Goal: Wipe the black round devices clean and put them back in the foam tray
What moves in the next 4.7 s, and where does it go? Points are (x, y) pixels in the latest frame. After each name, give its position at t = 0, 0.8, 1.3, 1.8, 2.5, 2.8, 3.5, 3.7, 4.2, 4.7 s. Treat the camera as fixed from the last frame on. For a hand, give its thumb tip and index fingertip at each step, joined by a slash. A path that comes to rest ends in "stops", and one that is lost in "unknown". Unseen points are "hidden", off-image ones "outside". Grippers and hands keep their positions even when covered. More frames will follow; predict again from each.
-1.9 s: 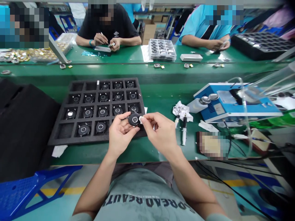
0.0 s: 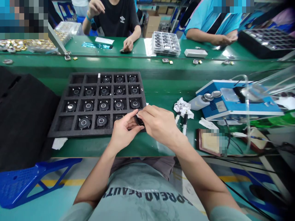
black round smartwatch body: (140, 120) (141, 117) (140, 117) (140, 118) (135, 113) (135, 111) (133, 110) (133, 110) (132, 110) (125, 108)
small white cleaning wipe: (138, 115) (161, 115) (143, 123) (141, 122) (183, 109) (218, 88) (185, 98) (175, 101) (135, 114) (128, 112)
left hand: (144, 127)/(140, 110) (145, 127)/(139, 110) (145, 126)/(139, 111) (145, 125)/(139, 113) (144, 122)/(130, 109) (145, 121)/(130, 102) (136, 113)/(131, 105) (130, 111)/(131, 105) (130, 112)/(132, 106) (123, 112)/(124, 103)
right hand: (144, 115)/(140, 118) (163, 115)/(159, 116) (147, 123)/(144, 124) (142, 121)/(140, 123) (187, 104)/(180, 111) (221, 86)/(220, 88) unknown

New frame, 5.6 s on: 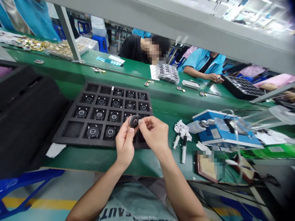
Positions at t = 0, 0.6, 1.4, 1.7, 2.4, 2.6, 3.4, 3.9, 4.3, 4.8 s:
black round smartwatch body: (135, 122) (134, 120) (136, 123) (137, 124) (141, 124) (139, 125) stops
left hand: (133, 127)/(132, 117) (133, 127)/(131, 116) (137, 128)/(136, 118) (137, 127)/(137, 118) (139, 128)/(140, 119) (141, 128)/(142, 119) (141, 128)/(141, 119) (139, 127)/(139, 118) stops

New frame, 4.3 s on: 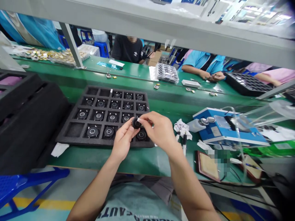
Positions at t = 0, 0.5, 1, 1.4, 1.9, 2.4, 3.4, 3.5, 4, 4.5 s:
black round smartwatch body: (137, 123) (135, 123) (133, 121) (133, 121) (134, 121) (135, 120) (138, 122) (139, 122) (138, 125) (135, 129)
small white cleaning wipe: (139, 120) (137, 121) (136, 126) (141, 122) (137, 125) (133, 124) (151, 120) (148, 121) (136, 122) (137, 127)
right hand: (142, 121)/(139, 123) (140, 122)/(137, 123) (140, 125)/(138, 127) (144, 122)/(143, 124) (142, 121)/(140, 123) (138, 122)/(134, 124) (154, 121)/(151, 122) (152, 120)/(149, 122) (141, 120)/(136, 122) (138, 126)/(136, 126)

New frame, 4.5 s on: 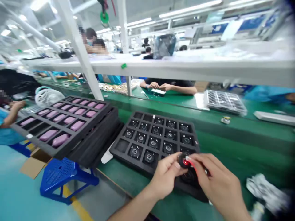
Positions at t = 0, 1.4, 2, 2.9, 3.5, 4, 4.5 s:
black round smartwatch body: (184, 161) (189, 159) (192, 160) (185, 151) (186, 154) stops
small white cleaning wipe: (188, 159) (190, 154) (196, 157) (194, 162) (192, 151) (193, 159) (205, 162)
left hand: (184, 162)/(186, 153) (188, 161)/(189, 152) (189, 161)/(191, 152) (181, 154)/(182, 147) (184, 159)/(183, 147) (184, 159)/(184, 148) (183, 156)/(184, 146)
right hand: (189, 159)/(185, 158) (196, 154)/(192, 157) (198, 156)/(193, 158) (198, 164)/(196, 167) (195, 153)/(194, 157) (195, 160)/(194, 164) (210, 165)/(209, 168)

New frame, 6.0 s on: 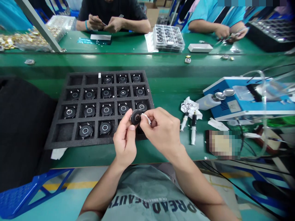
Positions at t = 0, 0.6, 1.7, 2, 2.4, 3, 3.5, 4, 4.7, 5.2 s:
black round smartwatch body: (136, 117) (136, 118) (133, 117) (134, 117) (135, 117) (134, 117) (134, 115) (132, 114) (131, 113) (134, 116)
small white cleaning wipe: (144, 116) (143, 114) (151, 116) (149, 116) (143, 113) (153, 114) (153, 114) (160, 106) (155, 110) (143, 117)
left hand: (134, 126)/(130, 110) (134, 126)/(131, 111) (128, 121)/(129, 109) (128, 122)/(129, 109) (131, 124)/(130, 110) (130, 121)/(131, 109) (130, 120)/(129, 108) (129, 119)/(128, 108) stops
right hand: (146, 115)/(144, 119) (145, 115)/(144, 118) (151, 111)/(150, 115) (148, 113)/(148, 115) (145, 113)/(145, 117) (155, 114)/(155, 119) (155, 117)/(152, 118) (163, 106)/(161, 110) (160, 111)/(156, 113) (146, 116)/(143, 118)

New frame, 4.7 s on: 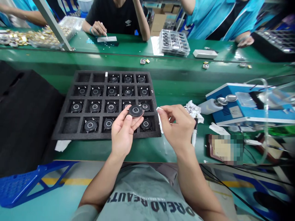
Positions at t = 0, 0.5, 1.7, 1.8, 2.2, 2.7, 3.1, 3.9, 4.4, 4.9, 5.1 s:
black round smartwatch body: (136, 110) (138, 113) (138, 113) (136, 115) (139, 113) (140, 115) (140, 114) (143, 117) stops
small white cleaning wipe: (158, 109) (146, 114) (138, 118) (134, 115) (160, 103) (140, 109) (151, 107) (153, 109) (154, 118) (157, 119) (160, 116)
left hand: (131, 113)/(131, 106) (132, 114)/(134, 108) (134, 118)/(134, 107) (135, 118)/(135, 106) (133, 116)/(136, 106) (136, 116)/(139, 107) (137, 117)/(140, 109) (138, 119)/(141, 109) (141, 119)/(143, 113) (141, 119)/(142, 114) (138, 116)/(140, 110)
right hand: (163, 110)/(159, 112) (149, 114)/(146, 115) (141, 117)/(137, 119) (140, 112)/(135, 114) (163, 102)/(161, 104) (147, 108)/(141, 110) (153, 108)/(150, 109) (155, 109)/(152, 112) (156, 115)/(155, 119) (158, 116)/(155, 120) (163, 117)/(161, 120)

